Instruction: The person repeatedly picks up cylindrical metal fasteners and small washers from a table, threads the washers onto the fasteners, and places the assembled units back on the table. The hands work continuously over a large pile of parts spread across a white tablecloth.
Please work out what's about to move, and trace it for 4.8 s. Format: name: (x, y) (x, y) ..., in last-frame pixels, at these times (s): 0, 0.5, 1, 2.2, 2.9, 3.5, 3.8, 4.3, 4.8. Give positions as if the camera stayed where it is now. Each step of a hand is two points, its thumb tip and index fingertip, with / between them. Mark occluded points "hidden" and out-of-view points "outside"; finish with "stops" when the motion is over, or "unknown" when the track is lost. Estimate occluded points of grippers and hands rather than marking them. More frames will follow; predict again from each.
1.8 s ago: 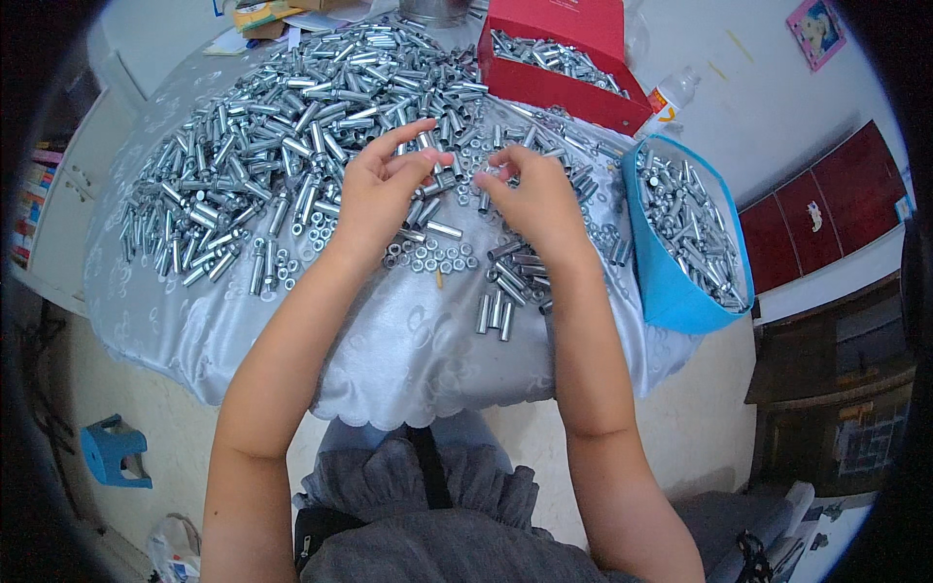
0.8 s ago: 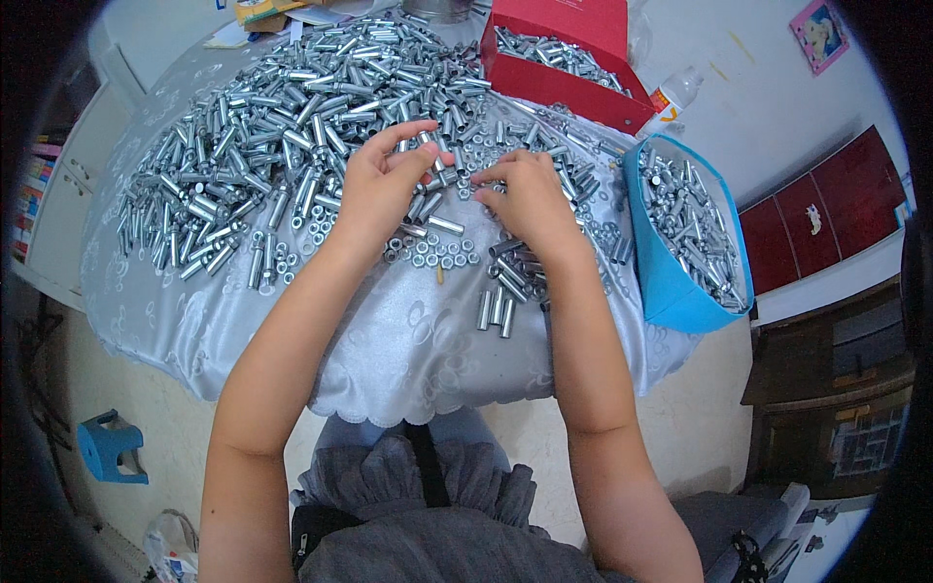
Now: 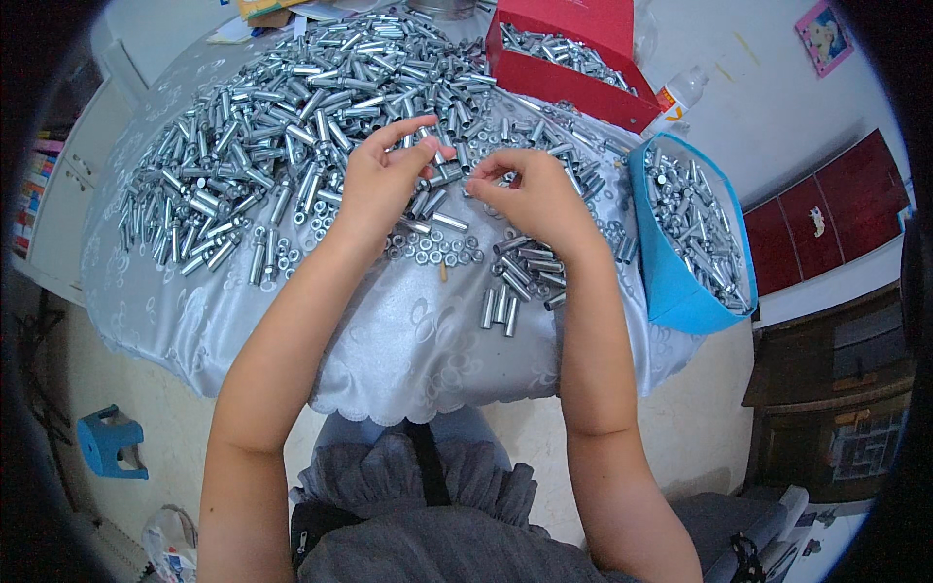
steel sleeve anchor bolt: (433, 144) (431, 147) (426, 146) (432, 149) (427, 140) (464, 146) (447, 152) (448, 159) (445, 164)
small flat steel washer: (469, 189) (449, 177) (443, 172) (436, 160) (445, 152) hidden hidden hidden hidden
left hand: (439, 142)/(438, 121) (433, 140)/(431, 126) (428, 138)/(428, 123) (421, 135)/(425, 129) (434, 132)/(424, 116) (444, 128)/(445, 164) (428, 121)/(446, 161) (437, 128)/(451, 162) (438, 129)/(452, 160)
right hand: (476, 189)/(482, 183) (456, 185)/(462, 181) (451, 180)/(456, 177) (449, 165)/(450, 158) (454, 159)/(452, 156) (481, 132)/(488, 124) (462, 144)/(476, 130) stops

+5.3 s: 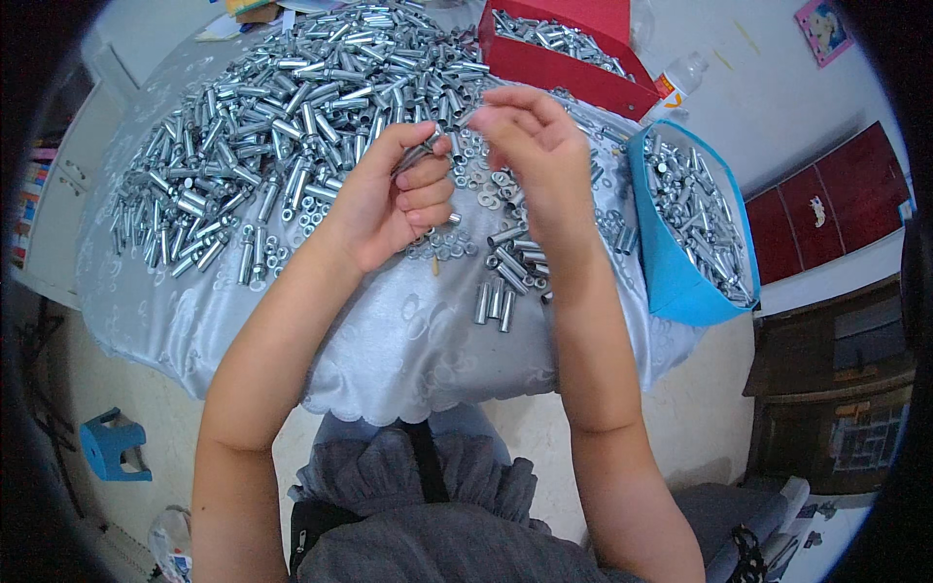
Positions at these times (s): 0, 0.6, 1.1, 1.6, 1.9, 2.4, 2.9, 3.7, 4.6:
steel sleeve anchor bolt: (415, 152) (390, 156) (393, 158) (406, 165) (417, 161) (414, 162) (418, 165) stops
small steel hex nut: hidden hidden (468, 154) (429, 151) (434, 147) (434, 154) (436, 157) stops
left hand: (424, 124)/(428, 154) (396, 126)/(402, 156) (397, 132)/(404, 159) (414, 141)/(417, 164) (420, 139)/(416, 172) (422, 137)/(408, 170) (427, 141)/(408, 175) stops
right hand: (481, 115)/(489, 100) (484, 175)/(491, 170) (468, 165)/(484, 158) (439, 161)/(441, 142) (444, 154)/(440, 136) (444, 170)/(442, 136) (447, 169)/(451, 153) (448, 175)/(470, 176) (442, 176)/(440, 150)

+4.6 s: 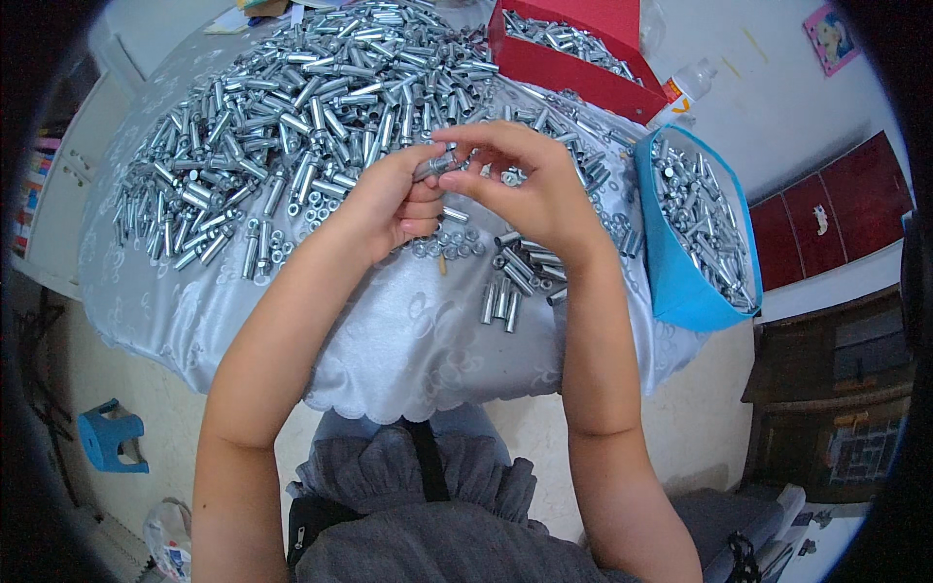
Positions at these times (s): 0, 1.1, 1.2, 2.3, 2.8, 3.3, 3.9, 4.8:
right hand: (452, 175)/(451, 149) (453, 171)/(443, 146) (454, 170)/(443, 145) (452, 173)/(463, 160) (452, 177)/(451, 150) (461, 177)/(458, 148) (453, 181)/(456, 152) (454, 190)/(466, 166)

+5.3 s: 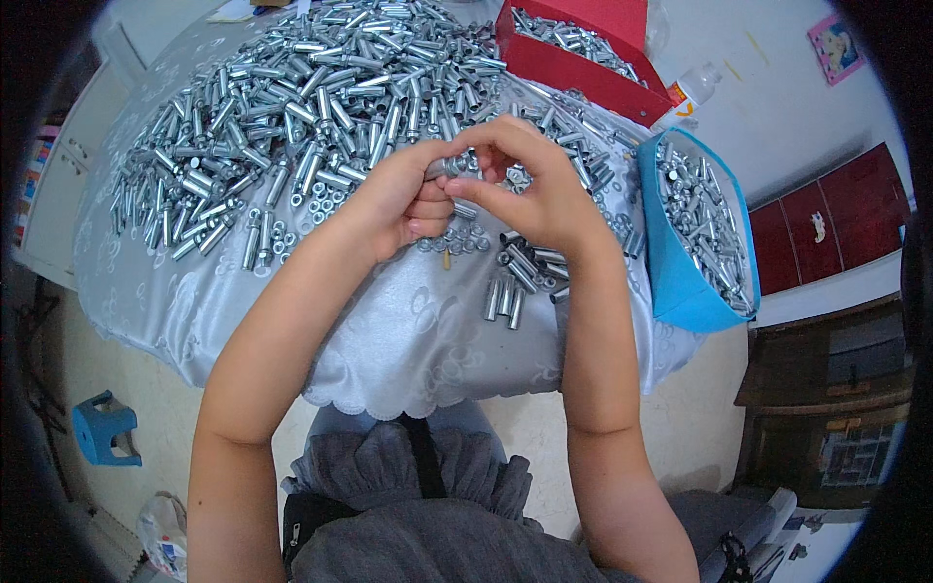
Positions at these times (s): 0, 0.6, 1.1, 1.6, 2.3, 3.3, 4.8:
left hand: (454, 143)/(451, 171) (444, 134)/(456, 164) (456, 127)/(443, 165) (502, 183)/(482, 180) (442, 211)/(466, 190) (449, 229)/(465, 195) (455, 227)/(467, 193)
right hand: (455, 188)/(465, 156) (447, 182)/(470, 168) (454, 156)/(478, 156) (533, 98)/(532, 100) (560, 94)/(559, 98) (569, 121)/(582, 118) (538, 146)/(539, 145)

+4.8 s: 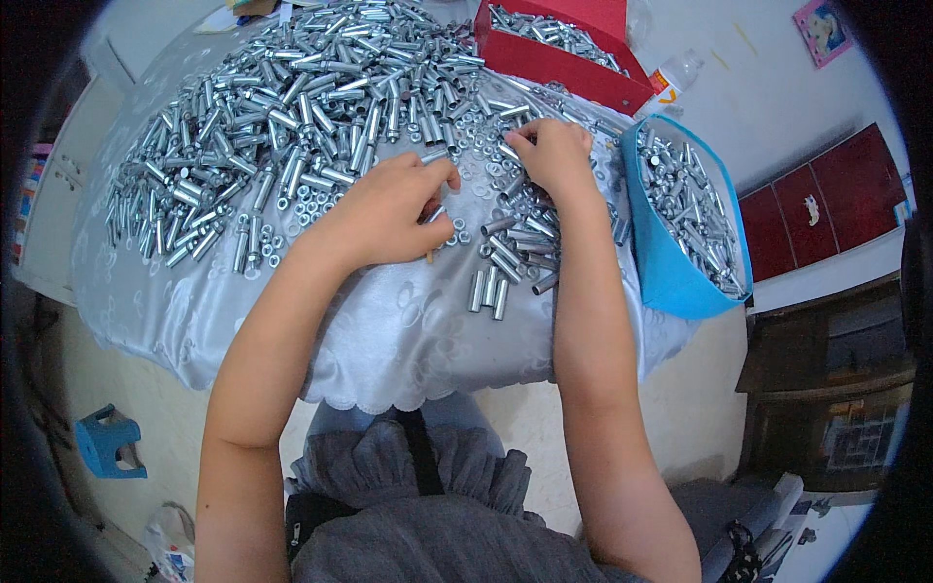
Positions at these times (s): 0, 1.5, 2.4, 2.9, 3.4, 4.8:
cylindrical steel sleeve: (434, 214) (426, 141) (452, 150) (426, 134) stops
threaded steel bolt: hidden (461, 141) (466, 128) (428, 142) (434, 140) (438, 131)
left hand: (438, 222)/(450, 189) (424, 139)/(425, 127) (457, 149)/(447, 140) (427, 126)/(429, 107) (413, 120)/(417, 116) (415, 125)/(422, 142)
right hand: (521, 139)/(522, 139) (478, 117)/(475, 107) (480, 113)/(467, 106) (486, 153)/(490, 145) (494, 169)/(496, 159) (449, 139)/(455, 127)

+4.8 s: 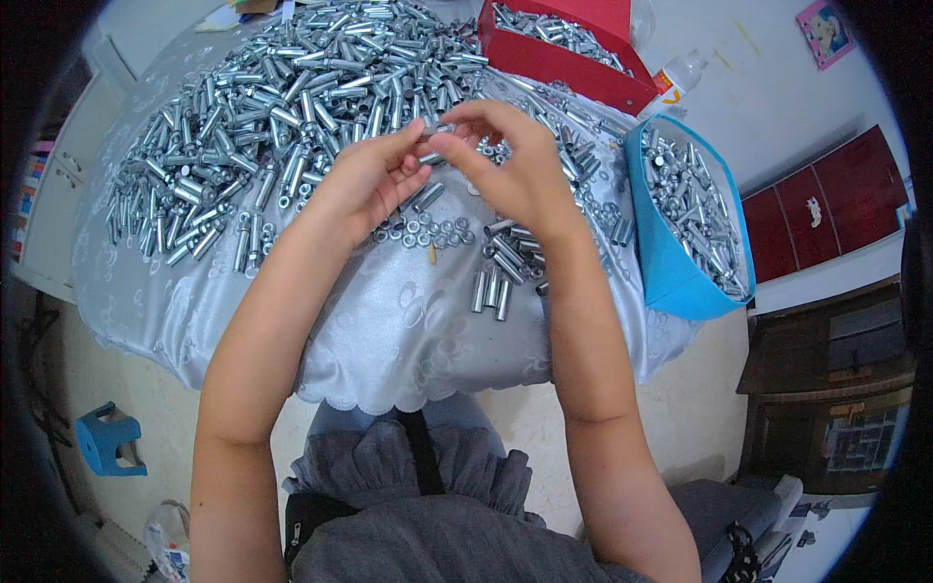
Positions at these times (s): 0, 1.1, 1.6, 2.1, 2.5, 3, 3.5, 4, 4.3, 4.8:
small steel hex nut: hidden hidden hidden (457, 157) (456, 157) (464, 144) (444, 127) (452, 129) stops
left hand: (416, 124)/(424, 141) (411, 119)/(417, 136) stops
right hand: (451, 137)/(458, 125) (455, 142)/(457, 131) (454, 144)/(465, 131) (475, 147)/(490, 146) (455, 168)/(468, 157) (465, 152)/(469, 141) (456, 136)/(455, 114) (465, 147)/(475, 123) (462, 153)/(465, 123) (458, 155)/(467, 123)

